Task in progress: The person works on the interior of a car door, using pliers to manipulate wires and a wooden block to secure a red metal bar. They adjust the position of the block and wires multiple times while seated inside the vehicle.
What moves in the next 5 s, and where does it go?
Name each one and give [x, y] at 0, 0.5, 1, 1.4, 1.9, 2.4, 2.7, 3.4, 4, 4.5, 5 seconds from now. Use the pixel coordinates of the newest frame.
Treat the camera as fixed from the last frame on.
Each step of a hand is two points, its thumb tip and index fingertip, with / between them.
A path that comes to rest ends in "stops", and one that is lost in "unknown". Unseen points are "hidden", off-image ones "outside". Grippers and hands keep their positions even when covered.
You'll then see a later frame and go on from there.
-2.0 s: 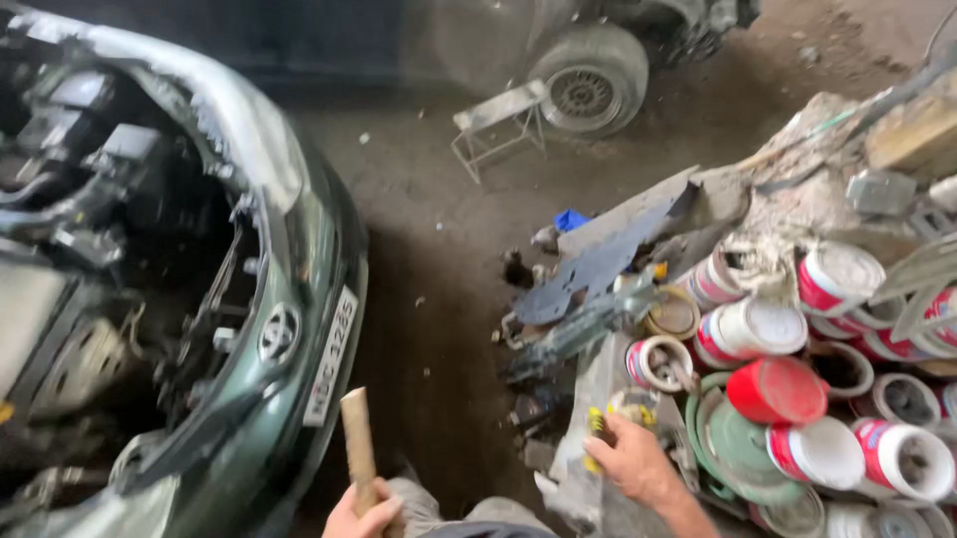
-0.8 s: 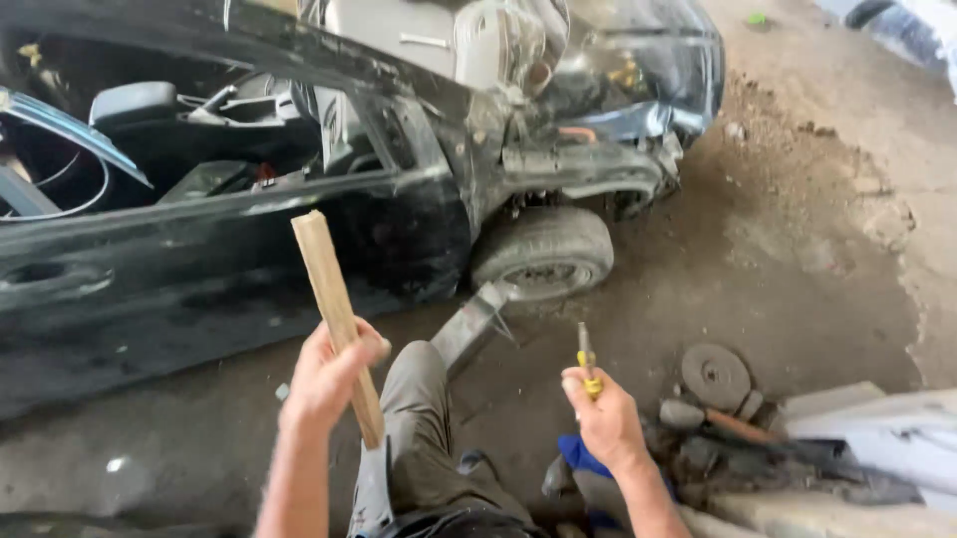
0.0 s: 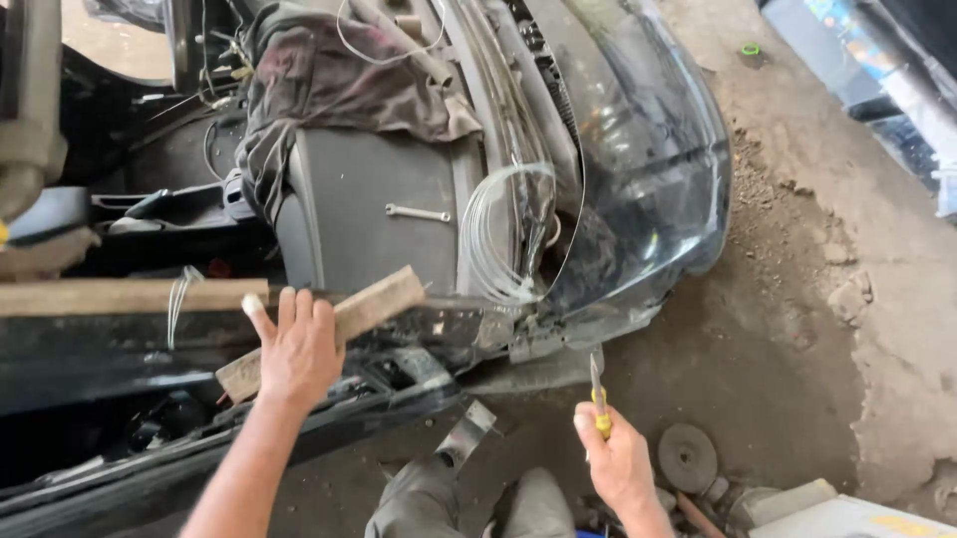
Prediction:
short wooden block: [321, 333] [307, 303] [308, 287] [309, 296] [305, 281] [309, 278] [315, 268] [306, 274] [306, 265] [173, 218] outside
yellow-handled pliers: [600, 400] [589, 303] [622, 104] [726, 44] [752, 20] [569, 63] [518, 110] outside outside outside outside
coil of silver wire: [511, 235] [511, 235] [511, 235] [511, 235] [511, 235] [511, 235] [530, 179] outside outside outside outside
left hand: [339, 340]/[324, 319] [326, 312]/[312, 289] [319, 298]/[315, 282] [320, 300]/[314, 294] [311, 269]/[305, 270] [314, 271]/[305, 268] [323, 265]/[319, 263] [314, 270]/[307, 265] [310, 256]/[305, 258] [234, 214]/[183, 256] outside
right hand: [581, 416]/[578, 418] [577, 320]/[577, 314] [624, 116]/[620, 117] [729, 59]/[719, 66] [747, 35]/[741, 41] [560, 68]/[558, 85] [504, 111]/[503, 120] outside outside outside outside

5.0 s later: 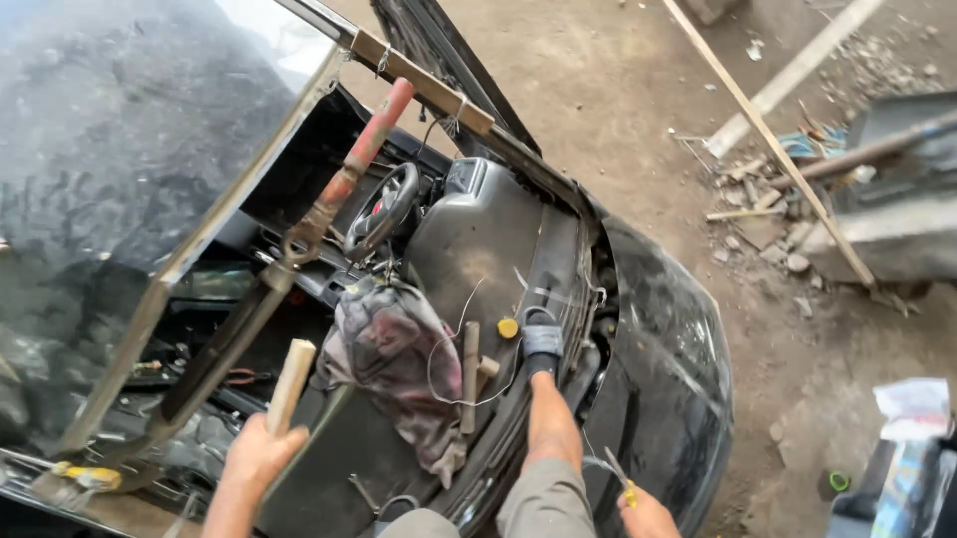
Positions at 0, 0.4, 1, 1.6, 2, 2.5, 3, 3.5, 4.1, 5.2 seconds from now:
short wooden block: [280, 418] [299, 221] [349, 190] [332, 186] [344, 184] [350, 177] [349, 176] [356, 183] [355, 188] [418, 163]
yellow-handled pliers: [625, 486] [720, 310] [608, 254] [605, 278] [602, 256] [600, 233] [597, 210] [651, 308] [582, 132] [505, 118]
coil of silver wire: [598, 486] [686, 311] [637, 224] [656, 268] [634, 366] hidden hidden hidden hidden hidden
left hand: [303, 431]/[282, 432] [314, 232]/[286, 238] [359, 202]/[332, 190] [348, 200]/[319, 190] [362, 200]/[339, 191] [364, 196]/[332, 184] [365, 201]/[336, 190] [368, 203]/[344, 196] [366, 203]/[339, 196] [428, 166]/[423, 173]
right hand: [622, 497]/[625, 481] [722, 324]/[714, 320] [606, 265]/[604, 256] [601, 285]/[601, 283] [591, 361]/[596, 361] [603, 293]/[601, 289] [595, 215]/[590, 217] [635, 311]/[638, 317] [572, 144]/[574, 141] [494, 125]/[498, 117]

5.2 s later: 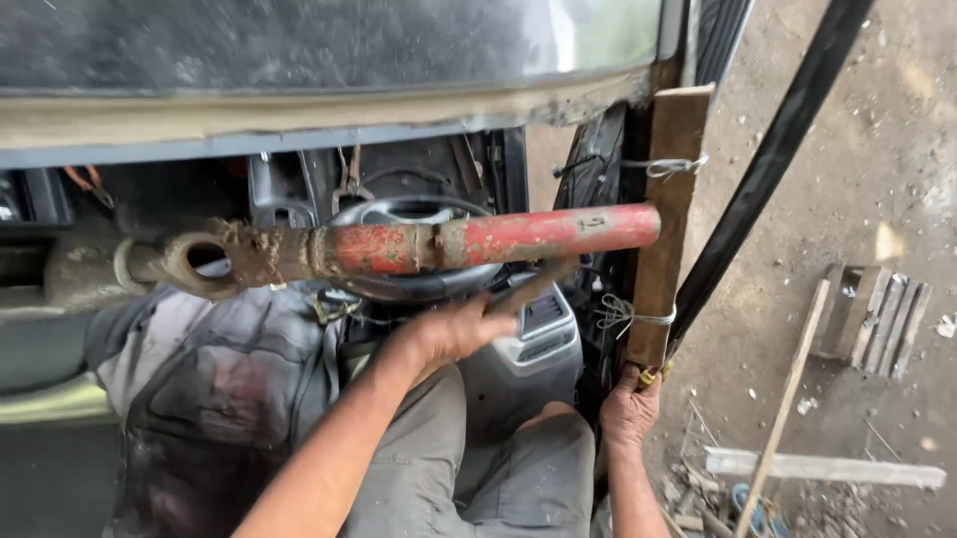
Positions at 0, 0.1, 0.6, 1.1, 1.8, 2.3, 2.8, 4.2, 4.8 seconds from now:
short wooden block: [508, 302] [486, 317] [560, 235] [585, 272] [570, 365] [584, 360] [595, 356] [545, 280] [562, 214]
yellow-handled pliers: [650, 375] [648, 375] [650, 374] [654, 376] [595, 412] [609, 417] [620, 421] [535, 393] [483, 390]
left hand: [515, 332]/[498, 310] [520, 311]/[518, 298] [569, 272]/[564, 255] [598, 278]/[597, 276] [547, 235]/[556, 228] [628, 181]/[649, 164] [655, 199]/[663, 185] [553, 270]/[557, 254] [563, 192]/[556, 177]
right hand: [631, 366]/[643, 358] [630, 365]/[640, 357] [629, 366]/[640, 358] [635, 374]/[640, 369] [574, 409]/[561, 396] unknown

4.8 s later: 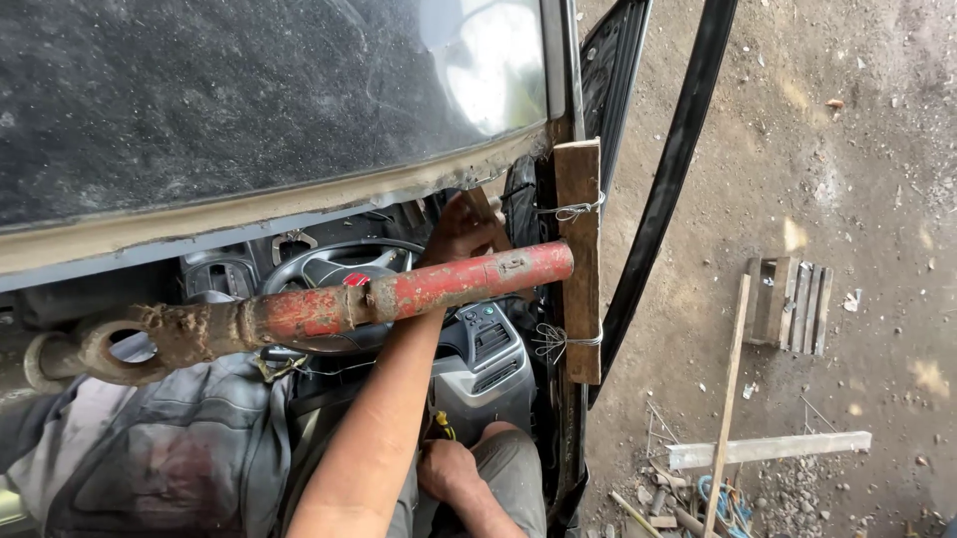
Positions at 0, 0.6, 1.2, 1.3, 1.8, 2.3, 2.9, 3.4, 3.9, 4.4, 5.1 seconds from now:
short wooden block: [496, 247] [502, 253] [526, 241] [529, 240] [518, 240] [482, 286] [515, 294] [520, 299] [517, 297] [520, 298] [459, 332]
yellow-handled pliers: [444, 426] [437, 425] [436, 433] [437, 431] [436, 430] [434, 454] stops
left hand: [495, 226]/[486, 212] [497, 240]/[490, 214] [529, 240]/[528, 205] [530, 237]/[532, 205] [518, 239]/[520, 229] [512, 294]/[509, 282] [531, 315]/[528, 305] [547, 318]/[540, 297] [545, 322]/[534, 296] [546, 320]/[542, 299] [491, 338]/[481, 322]
right hand: [421, 459]/[423, 457] [423, 464]/[424, 463] [420, 468]/[414, 465] [420, 469]/[412, 464] [411, 463]/[414, 463] [590, 351]/[626, 335] [562, 399]/[546, 398] [568, 371]/[556, 368] [558, 361]/[549, 350] [550, 356]/[547, 351] [567, 358]/[543, 338]

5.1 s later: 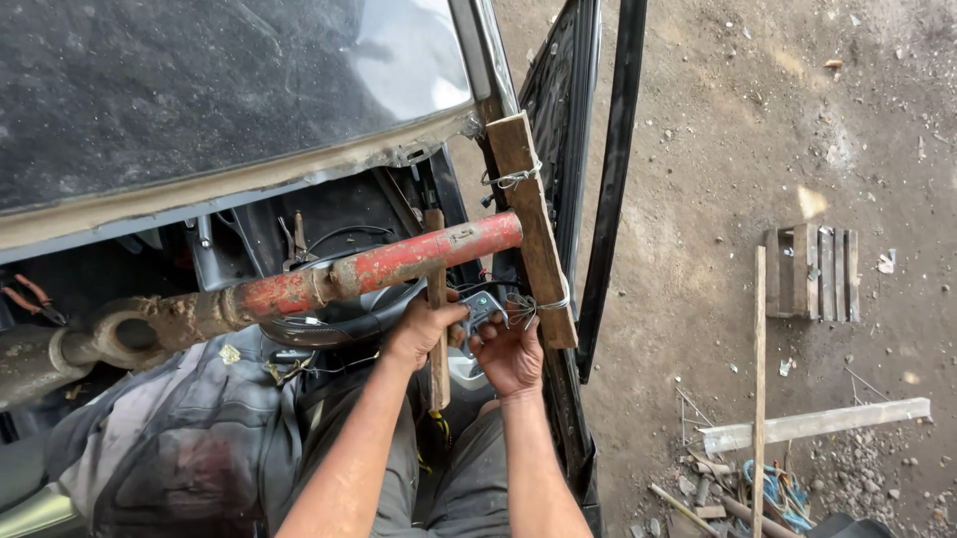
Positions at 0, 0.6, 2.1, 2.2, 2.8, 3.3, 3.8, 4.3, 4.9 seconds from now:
short wooden block: [437, 309] [397, 319] hidden hidden hidden hidden hidden hidden hidden
left hand: [465, 311]/[457, 299] [423, 318]/[416, 306] [246, 107]/[183, 69] [452, 259]/[438, 235] [526, 317]/[522, 313] [519, 323]/[524, 317] [541, 350]/[517, 339] [518, 306]/[504, 315] [511, 309]/[501, 319]
right hand: [538, 320]/[512, 304] [544, 310]/[520, 308] [520, 313]/[503, 324] [516, 319]/[504, 327] [530, 335]/[534, 342] [527, 319]/[527, 339] [546, 315]/[511, 303] [531, 307]/[515, 307] [518, 316]/[505, 322]

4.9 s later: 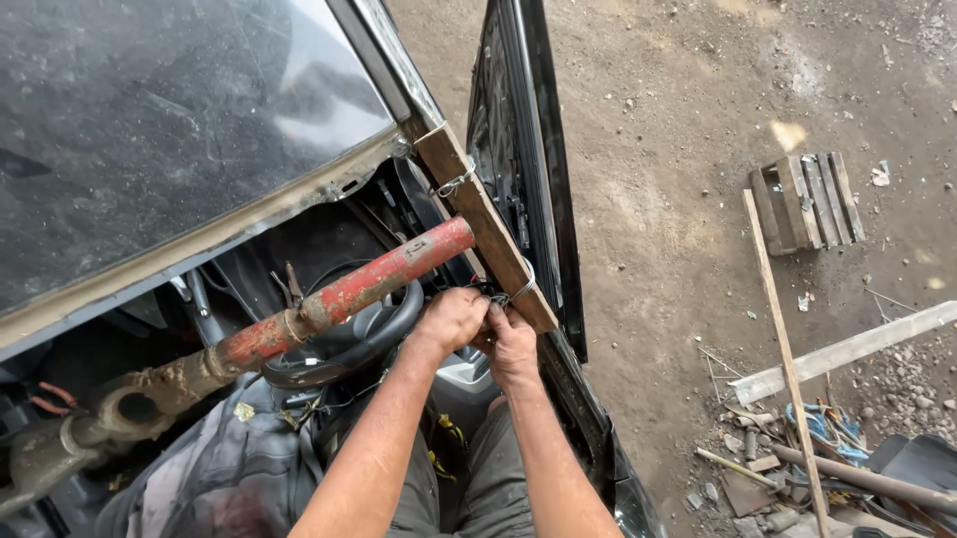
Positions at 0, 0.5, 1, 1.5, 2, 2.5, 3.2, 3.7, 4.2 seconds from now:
left hand: [485, 299]/[481, 311] [490, 297]/[488, 297] [495, 300]/[491, 302] [488, 301]/[487, 303] [507, 322]/[509, 318] [493, 306]/[495, 304] stops
right hand: [495, 305]/[486, 313] [502, 306]/[489, 319] [497, 308]/[485, 321] [498, 311]/[505, 322] [503, 311]/[512, 322] [516, 310]/[498, 323] [506, 319]/[513, 328] [506, 320]/[503, 321] [511, 324]/[510, 320]

